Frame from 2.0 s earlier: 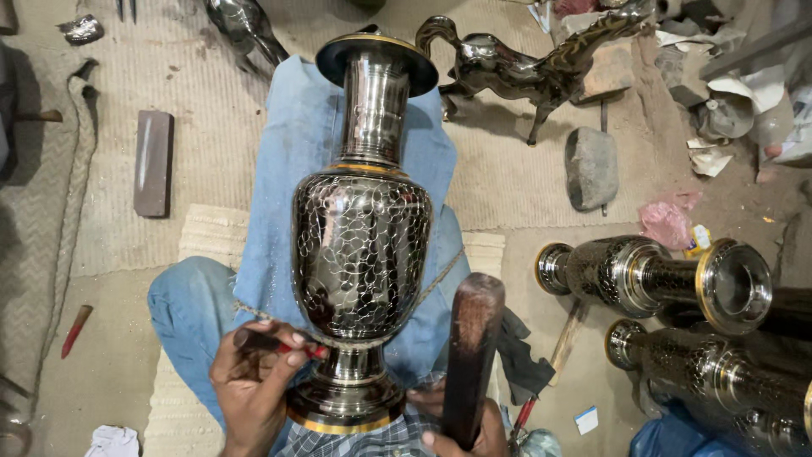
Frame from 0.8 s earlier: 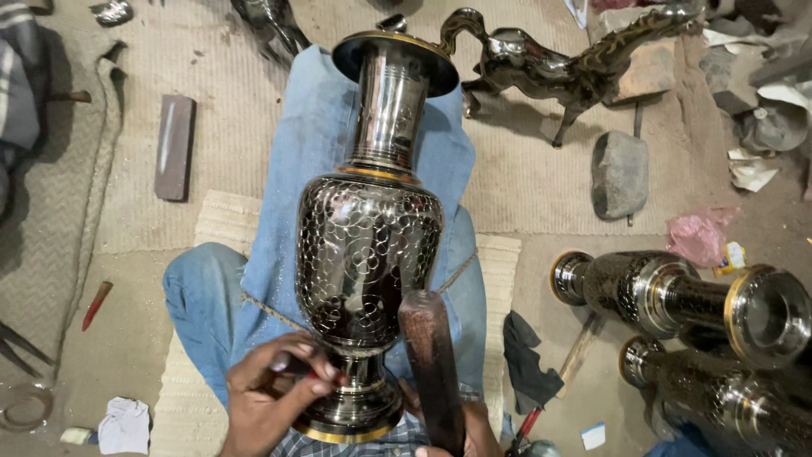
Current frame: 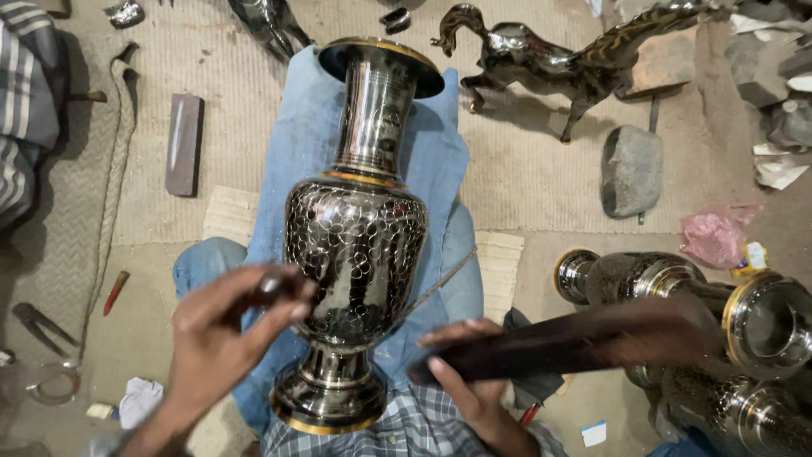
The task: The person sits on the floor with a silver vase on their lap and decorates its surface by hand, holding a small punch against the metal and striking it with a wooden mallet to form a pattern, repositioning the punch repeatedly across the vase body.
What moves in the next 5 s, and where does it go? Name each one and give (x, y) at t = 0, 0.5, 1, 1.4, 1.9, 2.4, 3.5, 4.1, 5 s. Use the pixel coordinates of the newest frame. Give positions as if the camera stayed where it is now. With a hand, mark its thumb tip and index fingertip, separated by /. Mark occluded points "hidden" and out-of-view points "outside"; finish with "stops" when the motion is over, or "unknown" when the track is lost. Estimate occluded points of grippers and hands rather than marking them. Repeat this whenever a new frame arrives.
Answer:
small red-banded metal punch: (279, 288) (422, 238) (433, 264) (434, 266) (422, 238) (380, 231) (405, 237) (432, 256) (436, 308)
dark wooden mallet: (565, 345) (534, 317) (592, 323) (645, 341) (560, 220) (508, 162) (529, 216) (538, 271) (541, 360)
left hand: (302, 311)/(297, 276) (404, 252)/(447, 213) (413, 274)/(473, 249) (414, 281)/(476, 248) (393, 247)/(437, 207) (381, 251)/(373, 193) (400, 259)/(415, 201) (400, 264)/(456, 231) (404, 303)/(462, 306)
right hand: (434, 364)/(463, 321) (466, 366)/(487, 339) (511, 347)/(574, 313) (539, 333)/(620, 321) (539, 286)/(554, 252) (545, 261)/(536, 169) (551, 276)/(580, 225) (514, 320)/(561, 267) (480, 350)/(510, 342)

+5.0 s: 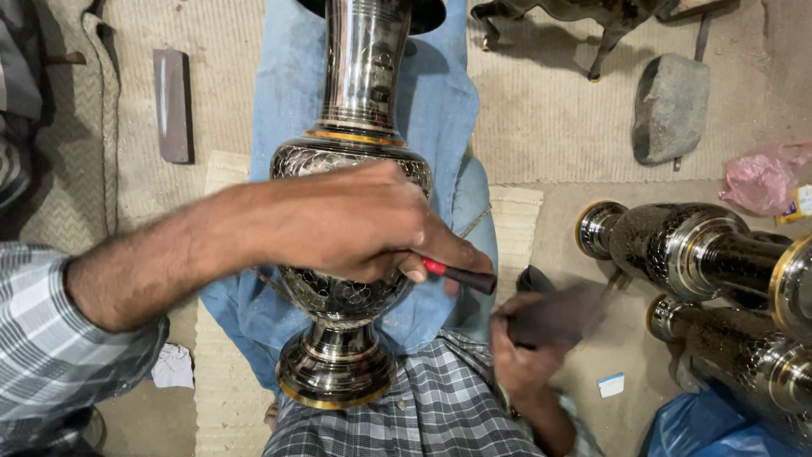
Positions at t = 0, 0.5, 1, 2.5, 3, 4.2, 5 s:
small red-banded metal punch: (447, 272) (427, 217) (429, 230) (439, 234) (451, 262) (445, 299) (461, 261)
dark wooden mallet: (558, 317) (674, 218) (523, 219) (564, 224) (543, 284) (545, 335) (597, 286)
left hand: (414, 267)/(474, 269) (403, 231)/(447, 184) (394, 235)/(450, 200) (415, 240)/(457, 210) (432, 271)/(489, 249) (424, 300)/(481, 308) (386, 251)/(482, 236)
right hand: (495, 309)/(526, 300) (553, 275)/(662, 229) (549, 266)/(566, 223) (539, 271)/(623, 218) (511, 310)/(566, 281) (511, 326)/(547, 321) (551, 285)/(592, 267)

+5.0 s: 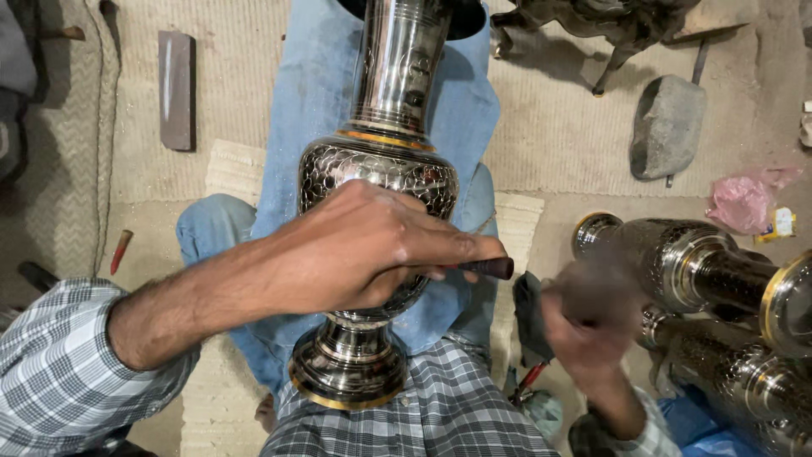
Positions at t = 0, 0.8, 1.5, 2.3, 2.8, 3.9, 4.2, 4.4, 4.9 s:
small red-banded metal punch: (469, 265) (386, 244) (372, 243) (445, 235) (465, 289) (402, 227) (361, 210) (361, 213) (418, 218)
dark wooden mallet: (591, 294) (465, 190) (424, 171) (638, 243) (669, 396) (565, 195) (491, 150) (483, 68) (532, 152)
left hand: (394, 252)/(492, 242) (389, 243)/(372, 231) (384, 243)/(341, 220) (428, 231)/(481, 210) (431, 289)/(510, 293) (396, 243)/(402, 184) (390, 224)/(345, 176) (390, 232)/(341, 186) (415, 232)/(416, 177)
right hand: (546, 291)/(588, 276) (591, 218)/(544, 126) (594, 212)/(521, 102) (572, 295)/(610, 260) (569, 352)/(608, 356) (607, 274)/(617, 165) (637, 218)/(547, 107) (623, 196)/(527, 69) (638, 228)/(584, 97)

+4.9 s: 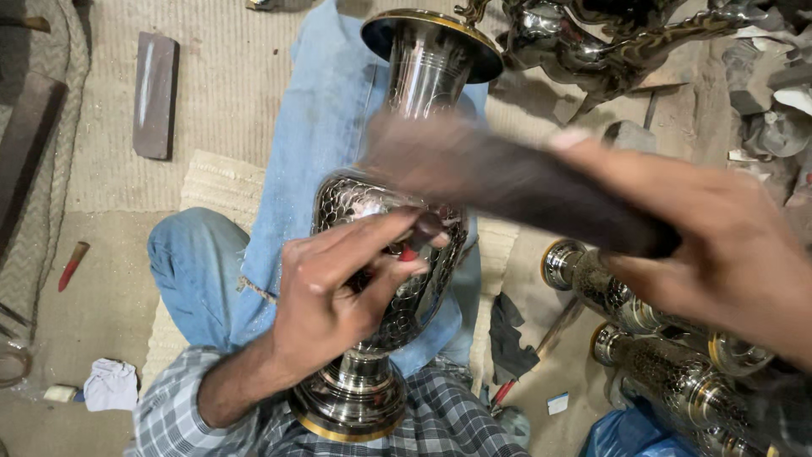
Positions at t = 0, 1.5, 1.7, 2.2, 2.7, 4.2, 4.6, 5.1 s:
small red-banded metal punch: (415, 244) (467, 312) (468, 325) (467, 307) (446, 254) (447, 245) (460, 269) (469, 267)
dark wooden mallet: (518, 184) (590, 331) (638, 418) (629, 348) (568, 253) (570, 214) (632, 255) (606, 317)
left hand: (410, 257)/(417, 205) (430, 305)/(510, 308) (441, 327)/(516, 337) (438, 298)/(511, 300) (413, 271)/(463, 217) (436, 270)/(467, 218) (425, 283)/(490, 248) (445, 283)/(500, 260)
right hand: (609, 258)/(568, 140) (533, 338)/(586, 323) (547, 360)/(578, 369) (566, 344)/(591, 325) (591, 304)/(607, 235) (602, 299)/(619, 194) (580, 314)/(634, 259) (541, 349)/(615, 315)

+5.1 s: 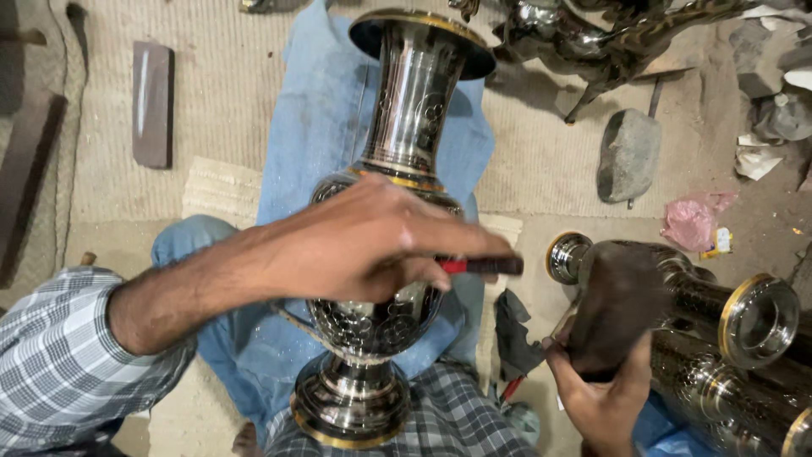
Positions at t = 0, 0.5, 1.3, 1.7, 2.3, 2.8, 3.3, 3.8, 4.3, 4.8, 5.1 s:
small red-banded metal punch: (471, 267) (462, 314) (377, 232) (378, 248) (440, 237) (467, 270) (468, 295) (465, 282) (408, 229) (384, 237) (414, 235)
dark wooden mallet: (614, 311) (552, 355) (548, 195) (449, 199) (561, 216) (644, 270) (545, 313) (558, 314) (692, 184) (507, 201) (574, 186)
left hand: (447, 283)/(503, 258) (429, 313)/(499, 313) (396, 242)/(362, 207) (387, 243)/(356, 216) (408, 244)/(455, 207) (425, 269)/(490, 250) (438, 295)/(502, 281) (424, 264)/(506, 277) (406, 246)/(425, 190) (398, 243)/(377, 194) (417, 249)/(416, 195)
right hand: (549, 344)/(624, 309) (541, 346)/(561, 349) (581, 262)/(612, 187) (597, 254)/(546, 148) (604, 296)/(607, 196) (553, 323)/(603, 279) (532, 336)/(584, 317) (514, 341)/(568, 310) (585, 266)/(663, 196) (597, 284)/(556, 179) (626, 272)/(653, 168)

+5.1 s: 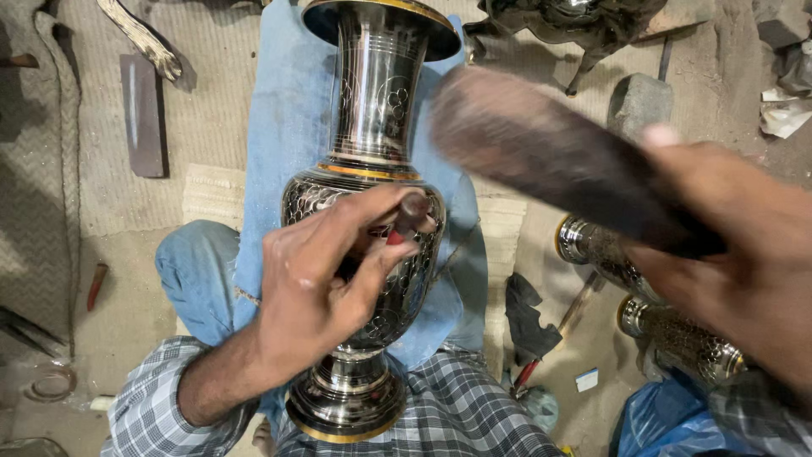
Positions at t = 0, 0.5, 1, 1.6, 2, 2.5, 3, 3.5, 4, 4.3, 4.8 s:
small red-banded metal punch: (402, 226) (457, 241) (423, 221) (435, 244) (447, 254) (459, 300) (464, 290) (461, 305) (448, 251) (418, 241) (375, 248)
dark wooden mallet: (571, 163) (566, 231) (638, 313) (614, 275) (685, 380) (609, 329) (593, 327) (613, 345) (677, 234) (545, 192) (497, 120)
left hand: (407, 241)/(400, 186) (409, 247)/(480, 220) (424, 243)/(454, 201) (420, 272)/(455, 218) (422, 274)/(468, 238) (432, 313)/(504, 298) (449, 318)/(524, 291) (447, 326)/(527, 315) (417, 259)/(466, 223) (413, 262)/(416, 205) (392, 260)/(368, 217)
right hand: (632, 249)/(652, 136) (585, 294)/(620, 230) (518, 318)/(552, 308) (498, 320)/(518, 311) (602, 335)/(675, 331) (531, 335)/(550, 327) (524, 327)/(597, 316) (553, 331)/(601, 323) (582, 307)/(655, 252) (604, 269)/(610, 176) (597, 243)/(526, 108)

